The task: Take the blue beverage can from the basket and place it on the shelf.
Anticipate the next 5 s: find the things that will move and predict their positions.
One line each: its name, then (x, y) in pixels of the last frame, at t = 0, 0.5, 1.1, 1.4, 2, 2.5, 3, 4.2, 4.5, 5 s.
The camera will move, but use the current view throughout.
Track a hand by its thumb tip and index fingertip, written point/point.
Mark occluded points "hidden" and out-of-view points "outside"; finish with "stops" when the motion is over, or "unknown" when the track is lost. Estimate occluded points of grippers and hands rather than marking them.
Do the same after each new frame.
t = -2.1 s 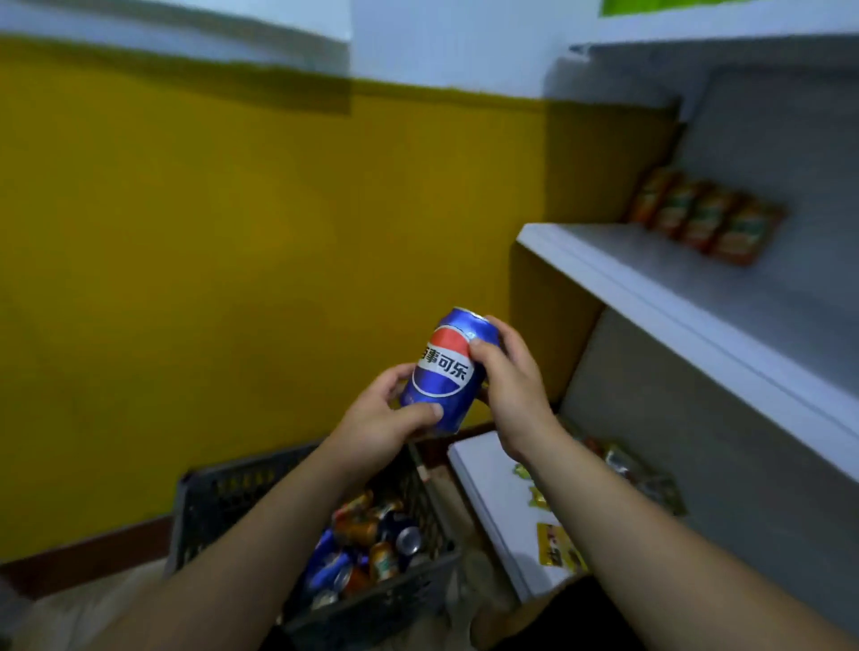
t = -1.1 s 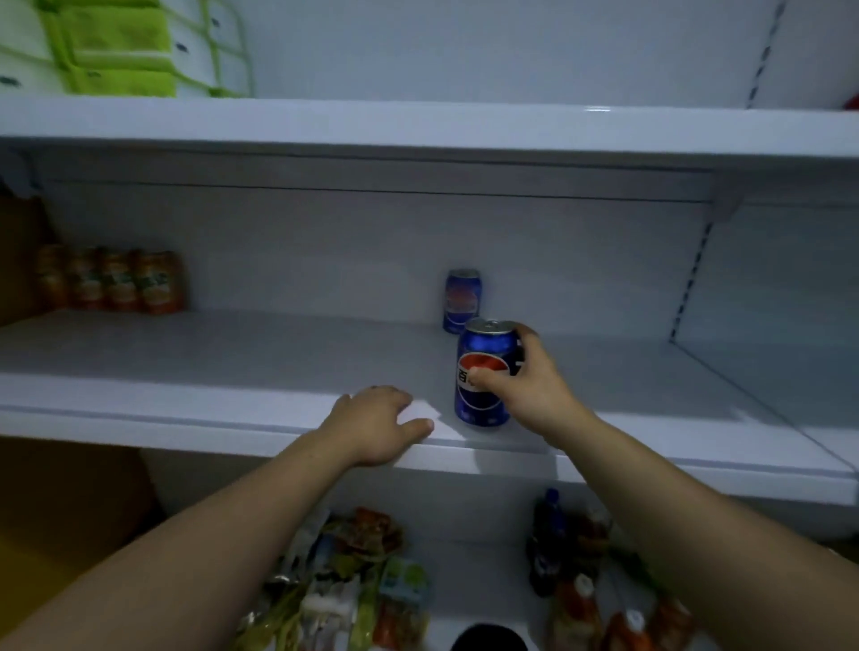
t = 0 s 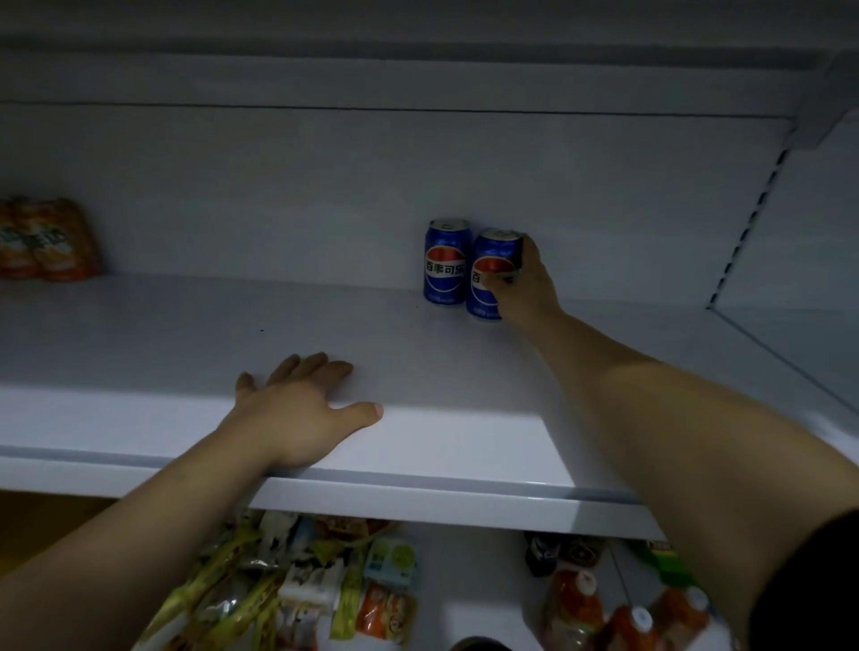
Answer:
blue Pepsi can: (494, 274) (484, 265) (476, 264) stops
left hand: (376, 398)/(352, 353) (378, 397)/(352, 352) (382, 397)/(353, 352) (374, 398)/(353, 354) outside unknown
right hand: (483, 274)/(515, 236) (466, 273)/(509, 231) (462, 269)/(495, 215) (444, 272)/(488, 208) outside outside outside outside unknown

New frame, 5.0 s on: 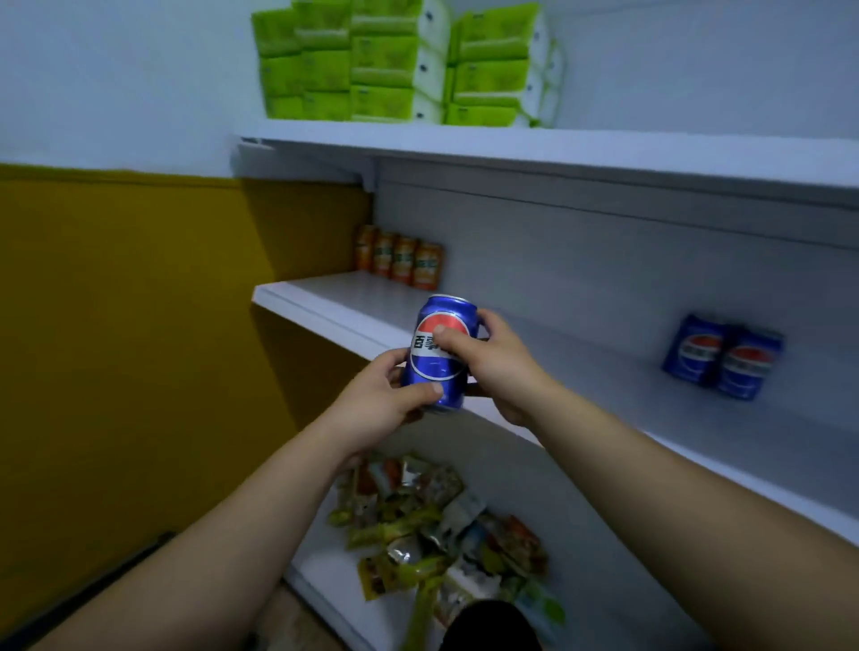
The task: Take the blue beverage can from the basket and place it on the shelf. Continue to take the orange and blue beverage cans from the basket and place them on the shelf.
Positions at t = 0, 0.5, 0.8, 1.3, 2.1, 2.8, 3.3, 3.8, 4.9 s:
blue Pepsi can: (442, 352) (725, 413) (766, 423) (785, 401) (813, 386) stops
left hand: (442, 391)/(428, 355) (641, 442)/(617, 406) (648, 430)/(623, 399) (651, 432)/(623, 400) (656, 430)/(625, 398) (658, 431)/(626, 399) (565, 419)/(548, 379) (259, 484)/(230, 442) outside
right hand: (432, 332)/(450, 313) (710, 390)/(741, 371) (750, 415)/(785, 383) (769, 393)/(805, 367) (803, 383)/outside (781, 386)/outside (629, 350)/(656, 327) (310, 378)/(334, 339) outside

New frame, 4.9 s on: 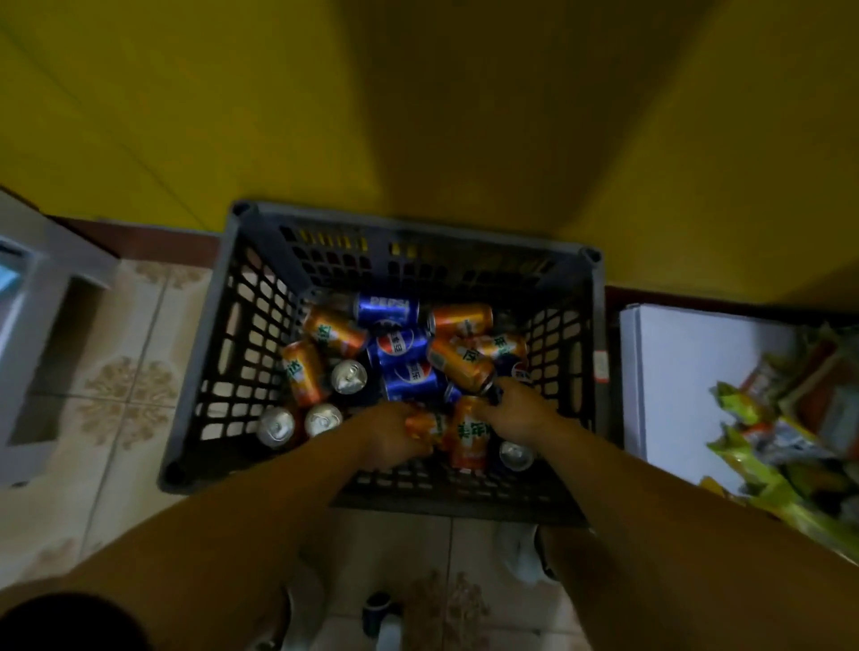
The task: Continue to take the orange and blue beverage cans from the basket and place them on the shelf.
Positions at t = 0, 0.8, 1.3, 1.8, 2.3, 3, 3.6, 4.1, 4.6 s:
orange Mirinda can: (468, 435) (463, 411) (812, 503) hidden hidden hidden hidden hidden hidden
left hand: (431, 446)/(430, 430) (452, 461)/(444, 401) (764, 646)/(702, 460) unknown
right hand: (467, 404)/(473, 393) (470, 399)/(495, 365) (839, 468)/outside unknown

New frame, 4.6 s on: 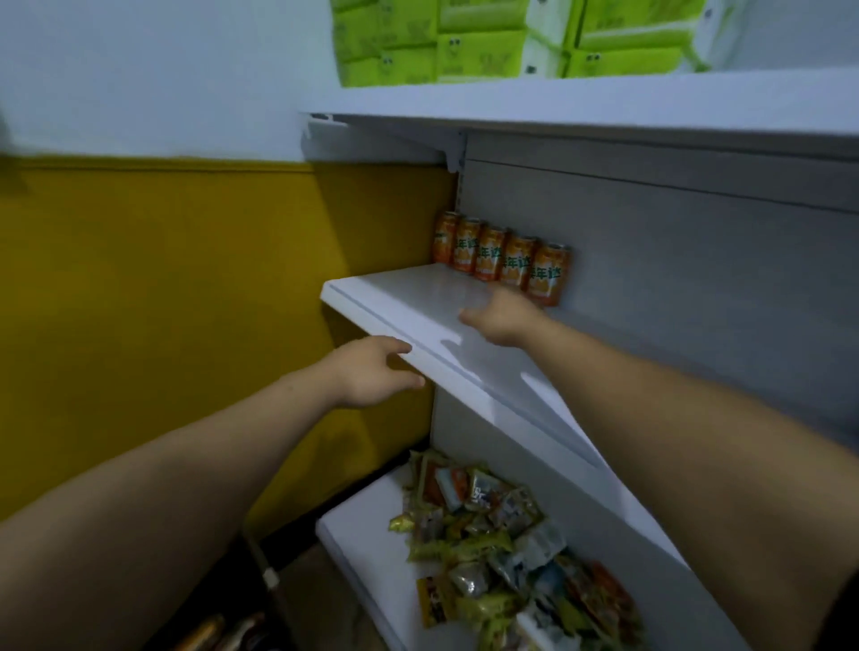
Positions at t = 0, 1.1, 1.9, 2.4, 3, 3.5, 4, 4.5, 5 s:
blue Pepsi can: outside outside outside outside (159, 543) (488, 426) (744, 445) outside outside
left hand: (427, 378)/(408, 343) outside outside (83, 644)/(71, 628) (176, 503)/(175, 451) (482, 383)/(478, 334) (669, 472)/(646, 425) (737, 490)/(699, 437) (736, 486)/(700, 434)
right hand: (457, 308)/(486, 289) outside outside outside (161, 554)/(194, 492) (467, 424)/(496, 363) (706, 447)/(755, 399) (837, 453)/outside (839, 427)/outside

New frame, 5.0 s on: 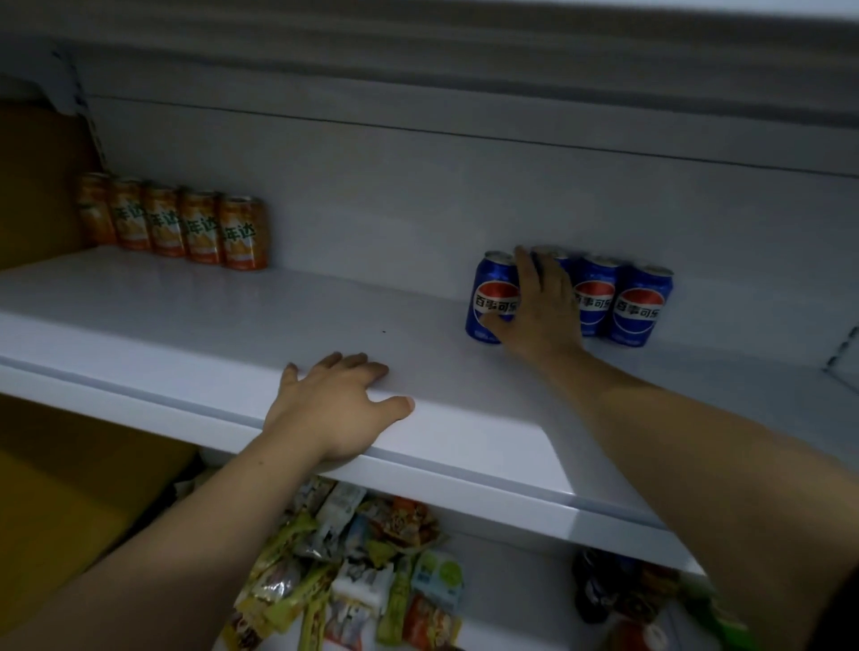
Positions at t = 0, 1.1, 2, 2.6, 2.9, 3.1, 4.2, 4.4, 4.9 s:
blue Pepsi can: (494, 297) (494, 278) stops
orange Mirinda can: outside outside outside outside outside outside outside outside (138, 364)
left hand: (413, 392)/(391, 356) (411, 390)/(391, 354) outside unknown
right hand: (483, 312)/(527, 244) (475, 297)/(515, 239) outside outside outside outside outside outside (68, 374)/(169, 265)

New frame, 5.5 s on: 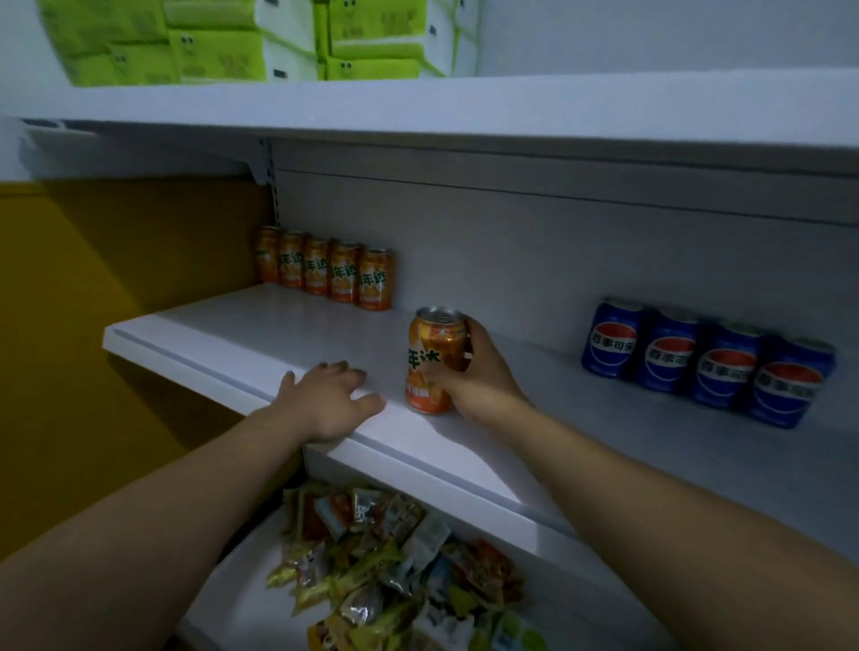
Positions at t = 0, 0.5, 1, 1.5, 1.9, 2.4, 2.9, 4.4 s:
orange Mirinda can: (435, 360) (410, 312) (401, 293) (408, 287) (405, 287) (401, 288) (401, 288) hidden
left hand: (386, 393)/(367, 368) (378, 381)/(359, 352) (377, 377)/(358, 348) (376, 375)/(357, 346) (376, 377)/(355, 348) (324, 408)/(301, 370) outside outside
right hand: (421, 366)/(446, 314) (396, 326)/(423, 292) (390, 305)/(414, 283) (396, 299)/(421, 279) (385, 305)/(418, 289) (350, 348)/(374, 311) outside/(25, 499) outside

